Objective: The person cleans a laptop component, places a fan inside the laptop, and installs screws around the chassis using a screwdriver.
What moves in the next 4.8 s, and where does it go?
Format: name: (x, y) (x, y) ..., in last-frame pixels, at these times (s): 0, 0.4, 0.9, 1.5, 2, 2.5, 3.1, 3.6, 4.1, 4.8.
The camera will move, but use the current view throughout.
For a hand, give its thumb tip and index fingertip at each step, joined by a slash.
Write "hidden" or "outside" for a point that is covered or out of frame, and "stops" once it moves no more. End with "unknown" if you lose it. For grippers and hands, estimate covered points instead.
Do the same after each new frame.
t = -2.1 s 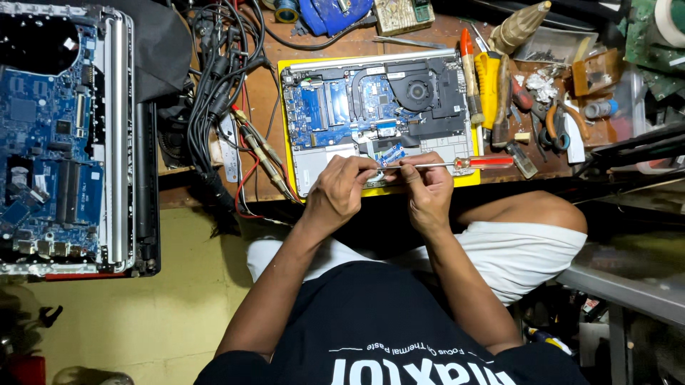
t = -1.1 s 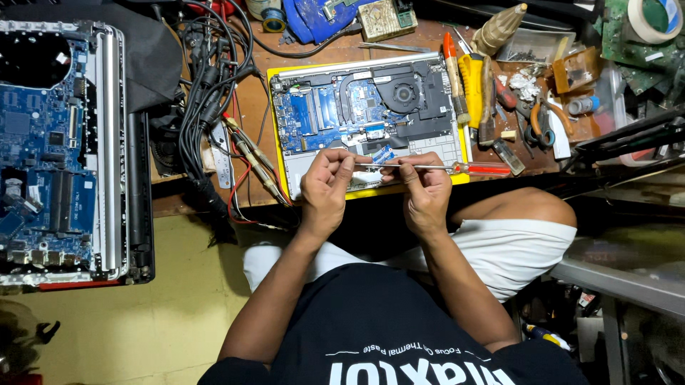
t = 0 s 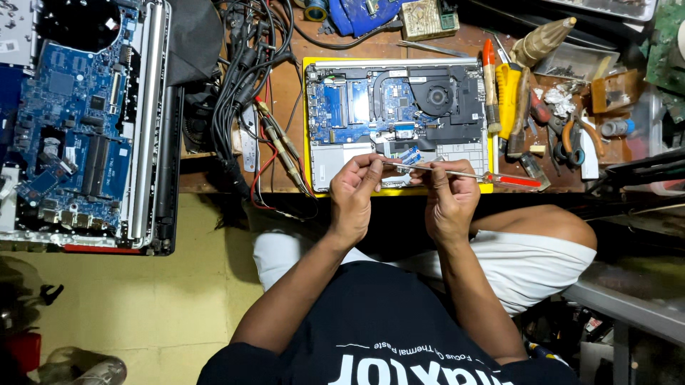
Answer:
red-handled screwdriver: (474, 175) (472, 175) (473, 171) (471, 163) (446, 152) stops
left hand: (378, 161)/(382, 159) (381, 159)/(386, 157) (380, 161)/(385, 157) (311, 126)/(303, 119) (306, 129)/(305, 119) (309, 127)/(307, 112) (364, 149)/(367, 148) (356, 149)/(361, 147) (358, 151)/(361, 151) (301, 124)/(294, 110)
right hand: (437, 167)/(435, 167) (437, 166)/(434, 167) (437, 162)/(434, 165) (429, 153)/(426, 157) (411, 145)/(410, 148) stops

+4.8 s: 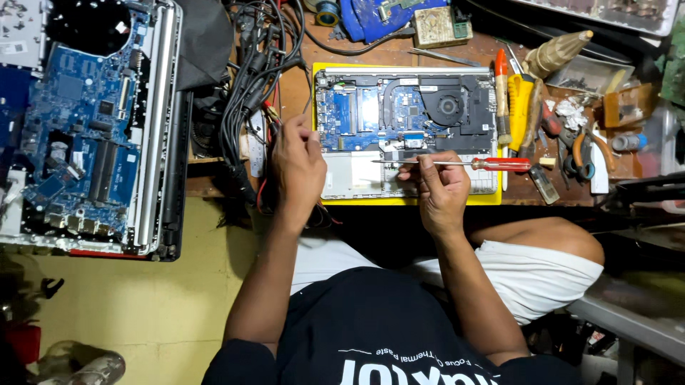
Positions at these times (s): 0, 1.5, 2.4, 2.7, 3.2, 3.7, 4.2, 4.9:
red-handled screwdriver: (458, 164) (431, 134) (471, 150) (467, 150) (466, 148) (472, 147) stops
left hand: (311, 132)/(303, 117) (313, 139)/(317, 121) (308, 114)/(313, 120) (312, 123)/(309, 125) (371, 144)/(373, 136) (391, 143)/(390, 143) stops
right hand: (425, 157)/(422, 159) (396, 125)/(387, 130) (437, 139)/(426, 142) (438, 141)/(426, 144) stops

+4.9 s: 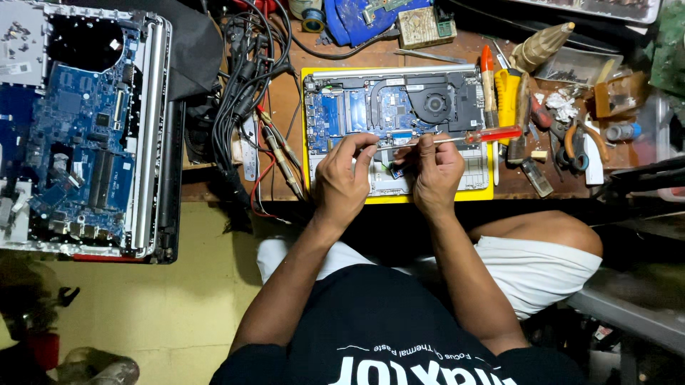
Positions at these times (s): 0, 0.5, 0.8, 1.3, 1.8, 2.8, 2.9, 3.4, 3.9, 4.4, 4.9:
red-handled screwdriver: (455, 139) (455, 139) (456, 143) (456, 147) (455, 148) (451, 148) (450, 148) (413, 132) (349, 109) (307, 103) (304, 118)
left hand: (372, 147)/(376, 140) (381, 151)/(377, 145) (380, 150)/(369, 148) (369, 147)/(370, 149) (365, 146)/(371, 151) (355, 146)/(362, 149) (356, 146)/(362, 149) (301, 162)/(295, 146) (304, 172)/(298, 145) (303, 136)/(304, 133) (309, 134)/(308, 129)
right hand: (426, 135)/(414, 145) (424, 135)/(414, 146) (421, 137)/(412, 148) (423, 145)/(414, 155) (422, 146)/(413, 152) (423, 143)/(413, 149) (422, 143)/(412, 149) (374, 132)/(370, 138) (315, 128)/(319, 130) (301, 139)/(313, 129) (269, 127)/(305, 117)

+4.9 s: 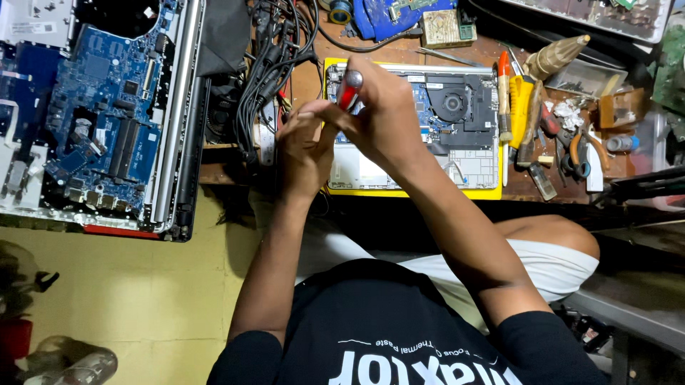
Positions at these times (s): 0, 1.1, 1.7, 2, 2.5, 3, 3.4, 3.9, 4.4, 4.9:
red-handled screwdriver: (345, 101) (475, 126) (479, 131) (477, 128) (477, 130) (476, 129) (476, 129) (478, 129) (482, 121) (417, 59)
left hand: (339, 120)/(337, 115) (325, 131)/(315, 95) (413, 158)/(410, 140) (407, 153)/(405, 138) (407, 159)/(405, 144) (403, 156)/(405, 146) (404, 156)/(405, 147) (403, 153)/(404, 153) (377, 134)/(386, 138) (323, 100)/(331, 103)
right hand: (309, 107)/(346, 100) (479, 120)/(489, 113) (473, 126)/(489, 119) (457, 131)/(479, 119) (454, 135)/(473, 126) (454, 133)/(473, 127) (454, 131)/(474, 127) (453, 131)/(472, 130) (453, 120)/(475, 113) (400, 65)/(404, 59)

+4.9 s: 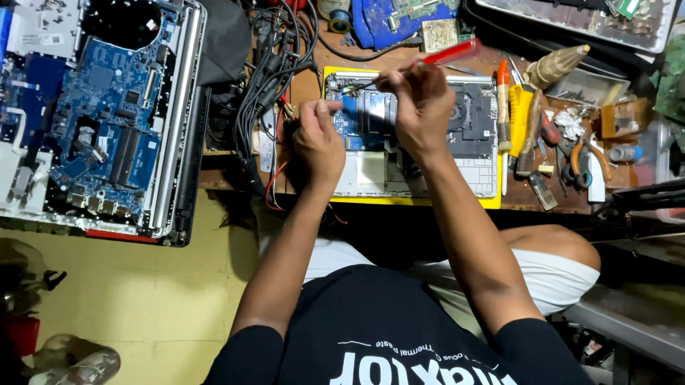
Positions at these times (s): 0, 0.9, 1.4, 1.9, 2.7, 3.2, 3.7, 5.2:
red-handled screwdriver: (412, 68) (371, 57) (338, 43) (341, 53) (352, 54) (406, 47) (432, 86) (450, 114)
left hand: (320, 108)/(329, 110) (317, 107)/(326, 110) (315, 107)/(325, 111) (316, 106)/(326, 110) (317, 108)/(323, 110) (317, 107)/(322, 108) (329, 118)/(334, 119) (340, 128)/(347, 130)
right hand: (396, 74)/(399, 68) (361, 57)/(369, 56) (313, 37)/outside (346, 23)/(333, 29) (340, 60)/(337, 60) (375, 64)/(369, 59) (409, 94)/(405, 84) (424, 115)/(426, 110)

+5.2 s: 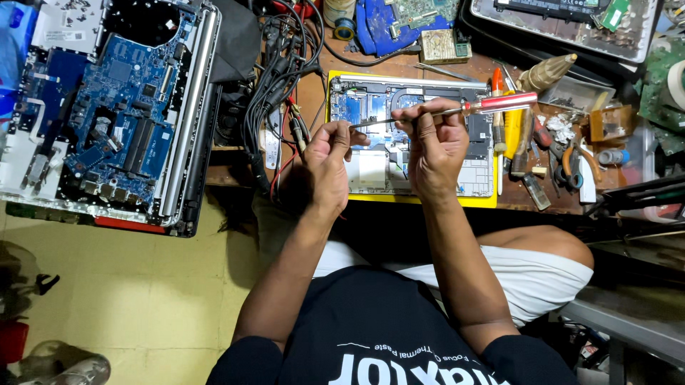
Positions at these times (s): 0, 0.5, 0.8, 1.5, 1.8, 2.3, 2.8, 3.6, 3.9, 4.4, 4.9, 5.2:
red-handled screwdriver: (449, 111) (438, 100) (420, 68) (356, 58) (348, 32) (352, 31) (351, 18) (361, 23) (497, 67) (511, 149) (498, 146) (498, 146)
left hand: (345, 125)/(352, 128) (334, 124)/(336, 107) (336, 132)/(329, 109) (338, 107)/(327, 87) (331, 73)/(348, 70) (341, 65)/(357, 68) (349, 70)/(350, 85) (340, 54)/(347, 78) (347, 92)/(352, 89) (348, 108)/(353, 92) (354, 107)/(353, 90) (372, 111)/(364, 94)
right hand: (425, 112)/(427, 108) (416, 101)/(415, 96) (397, 77)/(391, 72) (346, 67)/(352, 73) (327, 47)/(342, 18) (324, 31)/(334, 9) (327, 27)/outside (346, 33)/(364, 33) (473, 67)/(449, 74) (521, 144)/(491, 140) (507, 143)/(476, 141) (505, 143)/(476, 141)

